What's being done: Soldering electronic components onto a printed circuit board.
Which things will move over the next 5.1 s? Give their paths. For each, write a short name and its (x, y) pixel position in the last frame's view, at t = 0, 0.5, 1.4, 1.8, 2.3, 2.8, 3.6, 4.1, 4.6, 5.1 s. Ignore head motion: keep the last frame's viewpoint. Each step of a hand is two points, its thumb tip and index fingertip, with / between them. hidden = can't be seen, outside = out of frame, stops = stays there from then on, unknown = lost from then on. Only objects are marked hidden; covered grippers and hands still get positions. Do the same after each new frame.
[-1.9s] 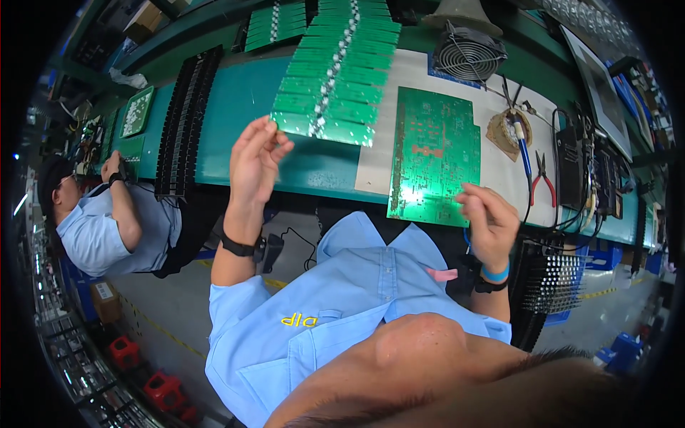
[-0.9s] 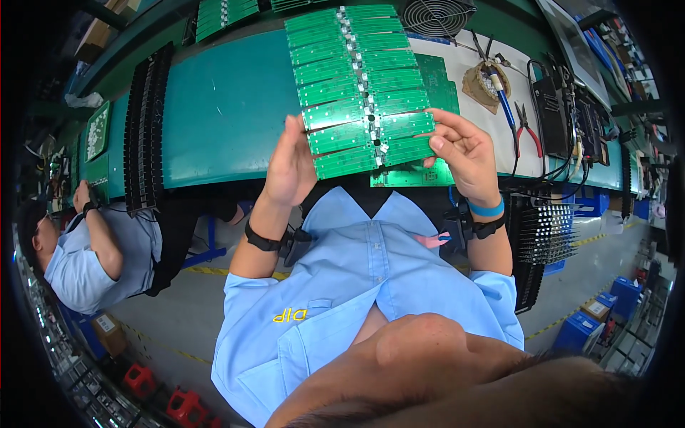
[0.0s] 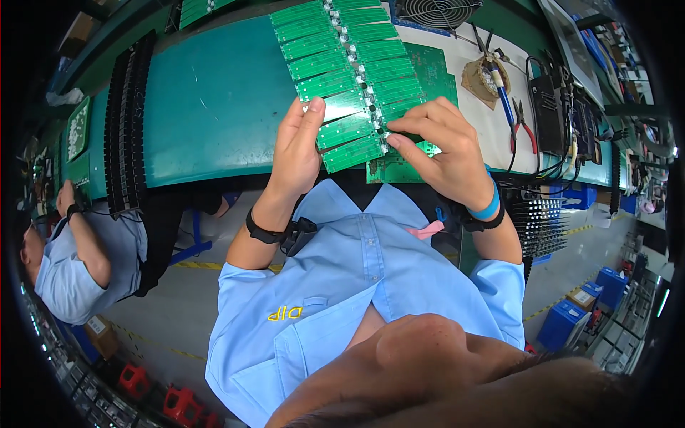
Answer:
green multi-strip circuit board panel: (359, 75) (355, 74) (353, 76) (354, 75) (352, 73) (316, 74) (318, 97) (365, 114) (359, 116) (342, 123)
large green backing board: (428, 96) (428, 96) (428, 96) (428, 96) (428, 96) (428, 96) (450, 110) (420, 88) (378, 101) (369, 109)
left hand: (315, 100)/(335, 85) (312, 97)/(330, 80) (314, 102)/(331, 82) (317, 100)/(334, 82) (315, 100)/(334, 83) (275, 96)/(295, 79) (284, 120)/(304, 103) (337, 137)/(358, 125) (340, 134)/(359, 122) (328, 128)/(359, 122)
right hand: (399, 140)/(396, 126) (402, 135)/(400, 124) (403, 134)/(398, 125) (402, 135)/(396, 127) (404, 136)/(395, 124) (397, 191)/(408, 149) (454, 165)/(460, 136) (447, 164)/(447, 128) (404, 175)/(405, 135) (383, 193)/(382, 150)

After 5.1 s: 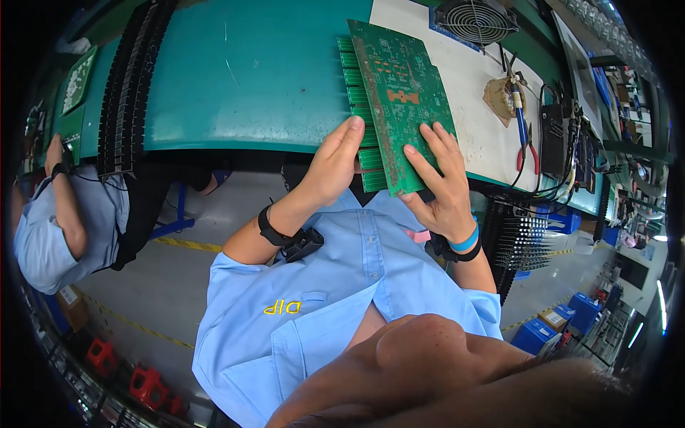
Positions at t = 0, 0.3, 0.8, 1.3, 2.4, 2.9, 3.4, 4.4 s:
green multi-strip circuit board panel: (369, 113) (359, 113) (353, 110) (354, 108) (492, 95) (446, 107) (429, 108) (434, 103)
large green backing board: (402, 105) (400, 108) (399, 108) (402, 108) (492, 103) (447, 111) (430, 110) (432, 101)
left hand: (357, 115)/(384, 115) (354, 114)/(386, 114) (348, 112)/(379, 111) (309, 88)/(387, 95) (486, 119)/(474, 47) (442, 119)/(435, 71) (428, 123)/(431, 76) (404, 105)/(409, 64)
right hand: (400, 190)/(407, 147) (393, 194)/(397, 152) (414, 171)/(396, 143) (423, 168)/(402, 139) (483, 148)/(494, 122) (461, 143)/(456, 118) (418, 181)/(401, 176) (426, 180)/(411, 201)

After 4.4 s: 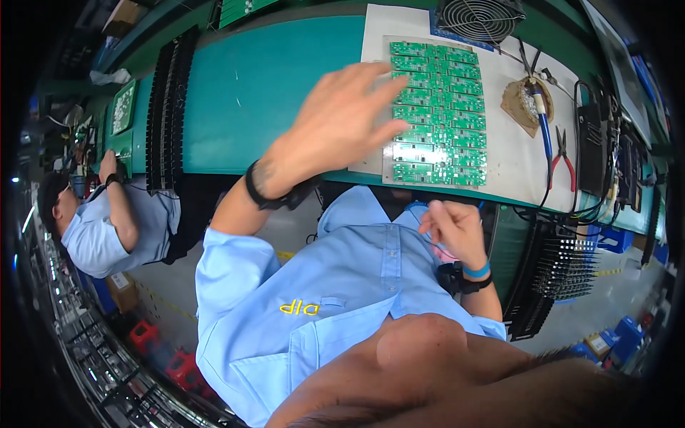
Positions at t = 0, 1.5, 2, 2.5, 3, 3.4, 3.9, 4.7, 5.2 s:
blue-handled soldering iron: (543, 120) (490, 194) (488, 230) (483, 233) stops
thin solder wire: hidden (271, 184) (312, 79) (313, 92) (314, 90) (308, 108) stops
left hand: (400, 124)/(401, 78) (437, 224)/(443, 214) (414, 173)/(418, 169) (415, 181)/(419, 178) stops
right hand: (438, 199)/(425, 220) (454, 224)/(487, 203) (479, 248)/(490, 237) (470, 245)/(485, 235) (468, 240)/(483, 232) (467, 240)/(485, 232) (467, 242)/(483, 233) (475, 247)/(488, 237) (476, 246)/(489, 236)

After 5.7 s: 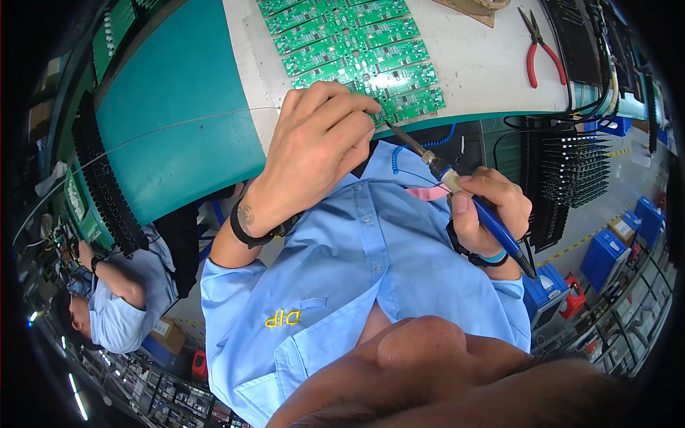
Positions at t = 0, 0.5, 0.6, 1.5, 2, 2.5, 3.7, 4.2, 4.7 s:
blue-handled soldering iron: (454, 183) (464, 180) (463, 180) (447, 170) (445, 170) (448, 174) (452, 171) (520, 70) (466, 169)
thin solder wire: (187, 120) (178, 121) (179, 128) (187, 115) (188, 116) (189, 111) (189, 116) (176, 106) (178, 103)
left hand: (362, 136)/(363, 130) (349, 127)/(348, 118) (349, 122)/(345, 113) (356, 129)/(355, 122) (358, 126)/(360, 118) (361, 125)/(364, 117) (361, 122)/(362, 117) (352, 113)/(352, 103) (352, 107)/(354, 99)
right hand: (454, 194)/(467, 177) (464, 191)/(477, 175) (463, 189)/(475, 172) (446, 180)/(460, 164) (444, 178)/(458, 165) (446, 181)/(460, 167) (455, 177)/(466, 162) (509, 73)/(515, 58) (474, 174)/(479, 152)

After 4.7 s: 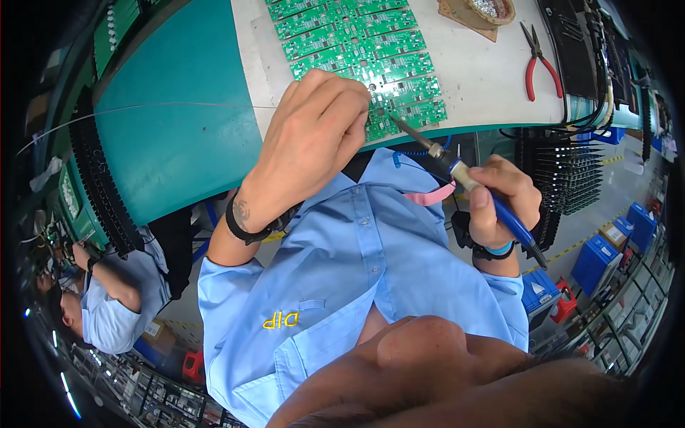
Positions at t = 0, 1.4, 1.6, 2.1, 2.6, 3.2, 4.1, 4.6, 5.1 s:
blue-handled soldering iron: (467, 179) (457, 165) (453, 163) (450, 169) (448, 172) (449, 172) (502, 123) (542, 93) (470, 159)
thin solder wire: (184, 104) (189, 117) (189, 134) (188, 126) (189, 114) (190, 122) (247, 81) (250, 36) (185, 46)
left hand: (358, 116)/(361, 108) (358, 119)/(360, 112) (358, 121)/(358, 113) (361, 121)/(360, 113) (362, 120)/(364, 112) (365, 121)/(367, 112) (360, 97)/(349, 92) (355, 77)/(355, 61) (345, 92)/(352, 81)
right hand: (474, 185)/(479, 163) (461, 175)/(468, 157) (458, 174)/(465, 157) (453, 177)/(461, 160) (452, 180)/(461, 164) (456, 181)/(462, 165) (510, 141)/(508, 119) (539, 102)/(540, 78) (473, 170)/(483, 154)

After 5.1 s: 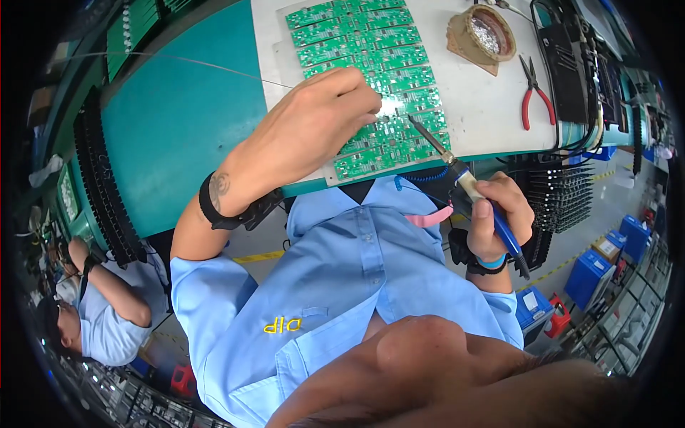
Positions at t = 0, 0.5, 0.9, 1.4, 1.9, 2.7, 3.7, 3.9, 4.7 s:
blue-handled soldering iron: (471, 187) (458, 189) (451, 186) (448, 188) (447, 187) (453, 188) (458, 183) (464, 184) (504, 140)
thin solder wire: (209, 64) (219, 73) (216, 80) (218, 83) (220, 82) (221, 84) (219, 84) (219, 84) (267, 75)
left hand: (359, 123)/(367, 113) (361, 129)/(360, 127) (359, 132)/(360, 127) (363, 135)/(365, 128) (364, 135)/(371, 125) (367, 135)/(374, 126) (366, 137)/(373, 127) (365, 137)/(374, 127) (364, 102)/(365, 91)
right hand: (474, 197)/(483, 182) (463, 199)/(472, 188) (456, 197)/(466, 186) (453, 198)/(464, 188) (447, 196)/(461, 189) (459, 198)/(468, 187) (464, 190)/(474, 183) (469, 192)/(477, 182) (505, 153)/(512, 134)

